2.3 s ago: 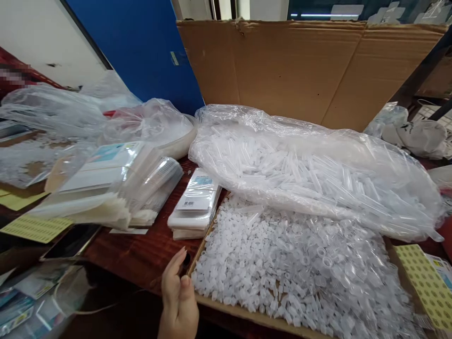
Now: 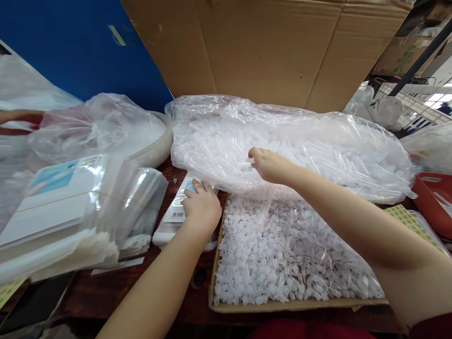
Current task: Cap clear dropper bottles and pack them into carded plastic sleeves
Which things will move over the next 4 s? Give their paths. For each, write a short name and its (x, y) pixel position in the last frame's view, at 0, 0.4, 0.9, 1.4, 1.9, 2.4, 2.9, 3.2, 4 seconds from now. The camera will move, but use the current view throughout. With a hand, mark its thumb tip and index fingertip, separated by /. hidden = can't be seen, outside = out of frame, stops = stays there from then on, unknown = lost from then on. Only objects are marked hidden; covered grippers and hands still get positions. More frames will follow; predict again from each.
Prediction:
pair of clear dropper bottles: hidden hidden (290, 210) (341, 263) (355, 273) (349, 274) (330, 268) (321, 271) (302, 297)
left hand: (215, 202)/(202, 181) (213, 203)/(205, 183) (273, 209)/(276, 210) (334, 256)/(327, 252) (361, 276)/(360, 265) (363, 278)/(363, 268) (328, 267)/(339, 258) (316, 269)/(328, 259) (313, 287)/(317, 294)
right hand: (254, 164)/(251, 159) (253, 178)/(252, 175) (293, 215)/(286, 213) (375, 265)/(358, 264) (355, 244)/(341, 239) (346, 249)/(326, 236) (353, 291)/(331, 265) (347, 288)/(328, 272) (324, 274)/(309, 269)

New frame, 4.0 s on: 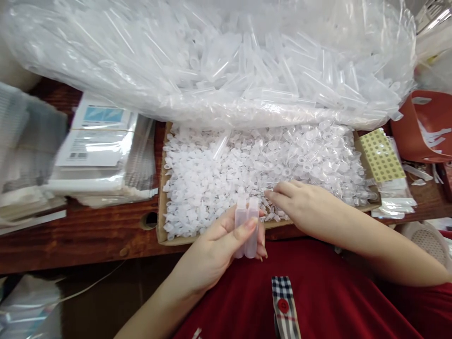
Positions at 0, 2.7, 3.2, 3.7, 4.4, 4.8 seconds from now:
pair of clear dropper bottles: (246, 229) hidden (224, 201) (191, 210) (229, 243) (246, 238)
right hand: (282, 203)/(268, 201) (440, 162)/outside unknown

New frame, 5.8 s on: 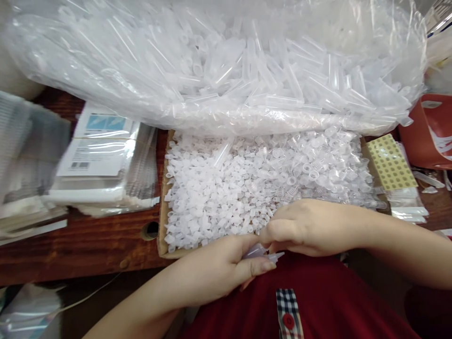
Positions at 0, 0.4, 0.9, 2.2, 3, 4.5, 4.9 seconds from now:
pair of clear dropper bottles: (257, 254) (219, 242) (238, 248) (281, 235) (288, 239) (278, 232) (290, 237)
left hand: (278, 261)/(272, 270) (238, 228)/(234, 252) (254, 243)/(250, 267) (289, 238)/(279, 244) (293, 242)/(279, 257) (294, 235)/(295, 246) (304, 249)/(302, 258)
right hand: (272, 247)/(261, 252) (255, 192)/(259, 188) (263, 201)/(265, 194) (292, 223)/(292, 225) (301, 246)/(292, 228) (320, 221)/(310, 210) (316, 248)/(316, 238)

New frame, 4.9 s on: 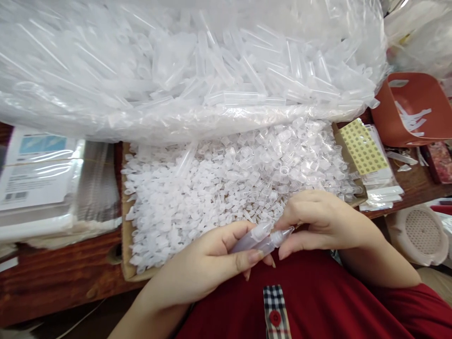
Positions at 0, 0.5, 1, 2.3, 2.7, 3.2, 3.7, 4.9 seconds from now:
pair of clear dropper bottles: (256, 243) (261, 236) (252, 239) (333, 210) outside outside outside (270, 241)
clear plastic sleeve with printed card: (379, 169) (379, 169) (379, 169) (379, 169) (379, 169) (369, 164) (427, 185) (205, 168)
left hand: (268, 254)/(270, 263) (270, 251)/(272, 260) (264, 247)/(266, 261) (360, 211)/(339, 198) (406, 174)/(394, 167) (385, 181)/(384, 173) (428, 231)/(434, 215) (201, 188)/(196, 154)
right hand: (276, 253)/(283, 239) (281, 239)/(283, 234) (266, 242)/(273, 238) (332, 246)/(304, 230) (451, 207)/(408, 209) (451, 203)/(422, 203) outside/(447, 200) (267, 273)/(269, 281)

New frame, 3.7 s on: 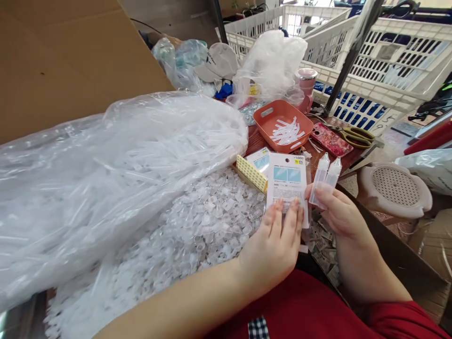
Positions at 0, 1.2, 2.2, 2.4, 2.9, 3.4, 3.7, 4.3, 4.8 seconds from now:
pair of clear dropper bottles: (325, 183) (159, 333) (153, 333) (148, 332) (142, 335) outside hidden hidden hidden
clear plastic sleeve with printed card: (287, 191) (95, 293) (100, 307) (108, 304) (117, 308) (118, 310) (128, 304) (125, 311) (119, 323)
left hand: (292, 236)/(303, 213) (73, 325)/(82, 285) (113, 333)/(125, 304) (113, 331)/(127, 296) (120, 322)/(137, 282) (122, 321)/(134, 281) (131, 326)/(148, 285) (140, 336)/(165, 287) outside/(135, 300)
right hand: (311, 188)/(303, 196) outside outside outside/(151, 338) outside/(134, 296) outside/(137, 292) (146, 328)/(152, 293) (160, 303)/(108, 309) (164, 312)/(104, 324)

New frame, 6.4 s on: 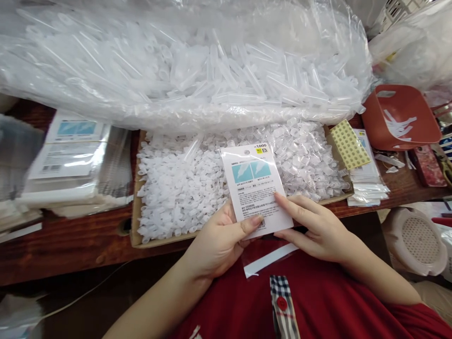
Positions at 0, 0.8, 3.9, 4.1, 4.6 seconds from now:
clear plastic sleeve with printed card: (256, 191) (266, 205) hidden (279, 185) (274, 186)
left hand: (264, 212)/(262, 180) (269, 239)/(274, 226) unknown
right hand: (280, 231)/(272, 192) (287, 238)/(283, 213) (446, 89)/(441, 91) (356, 152)/(355, 151) (275, 248)/(270, 247)

